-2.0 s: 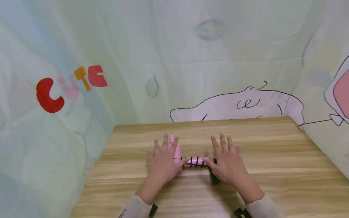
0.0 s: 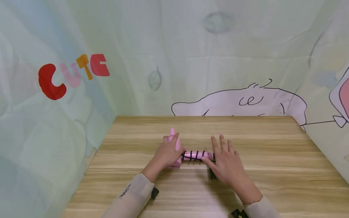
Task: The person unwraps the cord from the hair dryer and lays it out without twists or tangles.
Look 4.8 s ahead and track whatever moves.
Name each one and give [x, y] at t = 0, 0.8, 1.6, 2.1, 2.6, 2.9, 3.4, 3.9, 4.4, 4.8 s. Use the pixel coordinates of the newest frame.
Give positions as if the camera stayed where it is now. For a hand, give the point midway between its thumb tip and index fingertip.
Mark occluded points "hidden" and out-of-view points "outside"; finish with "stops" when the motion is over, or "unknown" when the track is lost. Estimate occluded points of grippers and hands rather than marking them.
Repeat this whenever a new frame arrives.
pink hair dryer with black cord: [186, 156] [186, 156] [187, 155] [187, 155] [187, 155] [187, 154] [186, 153] [185, 152] [184, 148] [183, 145]
left hand: [176, 139] [174, 139] [174, 138] [174, 138] [173, 138] [173, 138] [172, 138] [171, 136] [169, 132] [167, 129]
right hand: [201, 146] [201, 147] [204, 149] [204, 152] [205, 161] [201, 165] [203, 166] [205, 163] [203, 159] [199, 159]

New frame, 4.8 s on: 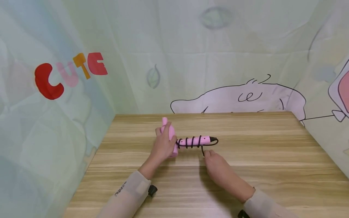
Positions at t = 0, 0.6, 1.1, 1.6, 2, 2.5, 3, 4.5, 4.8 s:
pink hair dryer with black cord: [183, 142] [182, 141] [181, 141] [180, 141] [180, 140] [181, 143] [182, 148] [176, 138] [175, 135]
left hand: [166, 127] [165, 127] [165, 126] [164, 126] [164, 125] [166, 126] [169, 129] [159, 122] [158, 120]
right hand: [199, 156] [201, 155] [202, 154] [207, 150] [211, 146] [211, 138] [207, 131] [199, 143] [199, 151]

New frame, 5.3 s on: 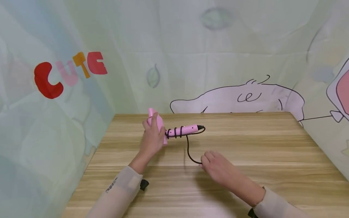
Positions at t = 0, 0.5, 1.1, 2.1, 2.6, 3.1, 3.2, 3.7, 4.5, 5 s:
pink hair dryer with black cord: [172, 133] [172, 133] [172, 134] [175, 143] [177, 145] [178, 145] [178, 145] [177, 144] [176, 139] [174, 136]
left hand: [154, 119] [155, 119] [156, 119] [161, 125] [164, 127] [164, 127] [164, 127] [163, 127] [160, 123] [158, 121]
right hand: [197, 164] [200, 159] [201, 155] [208, 136] [211, 125] [212, 124] [212, 124] [214, 128] [217, 139] [216, 144]

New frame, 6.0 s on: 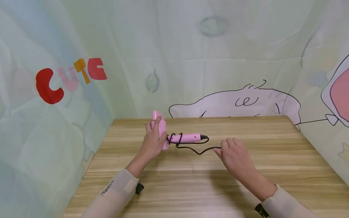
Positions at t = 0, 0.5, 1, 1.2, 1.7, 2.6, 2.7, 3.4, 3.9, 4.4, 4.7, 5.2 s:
pink hair dryer with black cord: [173, 139] [174, 140] [175, 142] [175, 145] [178, 151] [177, 154] [177, 154] [173, 148] [171, 146] [171, 142] [171, 140] [171, 139]
left hand: [157, 123] [158, 123] [160, 125] [161, 126] [166, 131] [166, 134] [166, 134] [161, 130] [159, 129] [156, 126] [156, 125] [156, 123]
right hand: [214, 151] [214, 149] [213, 144] [214, 140] [216, 133] [218, 126] [218, 125] [219, 126] [219, 129] [216, 136] [215, 139] [216, 140]

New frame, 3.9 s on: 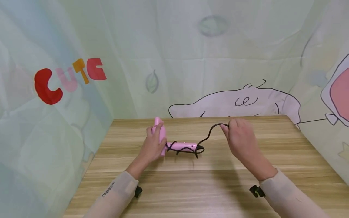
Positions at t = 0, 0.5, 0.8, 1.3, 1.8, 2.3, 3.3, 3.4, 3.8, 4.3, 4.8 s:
pink hair dryer with black cord: [171, 146] [171, 143] [171, 141] [170, 140] [170, 141] [170, 144] [173, 152] [173, 152] [171, 154] [170, 154] [169, 152]
right hand: [219, 129] [216, 136] [215, 139] [216, 140] [216, 137] [218, 132] [223, 122] [224, 121] [226, 115] [231, 110] [234, 110]

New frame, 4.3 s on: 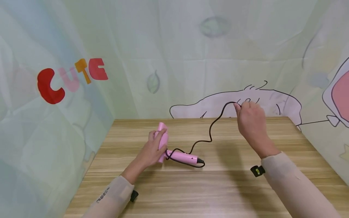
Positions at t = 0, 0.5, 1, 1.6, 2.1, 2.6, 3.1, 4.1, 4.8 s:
pink hair dryer with black cord: [171, 154] [170, 152] [167, 147] [165, 143] [165, 140] [167, 141] [169, 146] [169, 158] [168, 152]
left hand: [160, 136] [158, 134] [153, 130] [151, 127] [150, 126] [153, 126] [158, 129] [163, 139] [159, 134]
right hand: [233, 111] [235, 111] [238, 117] [235, 126] [230, 129] [229, 126] [229, 122] [229, 113] [234, 110]

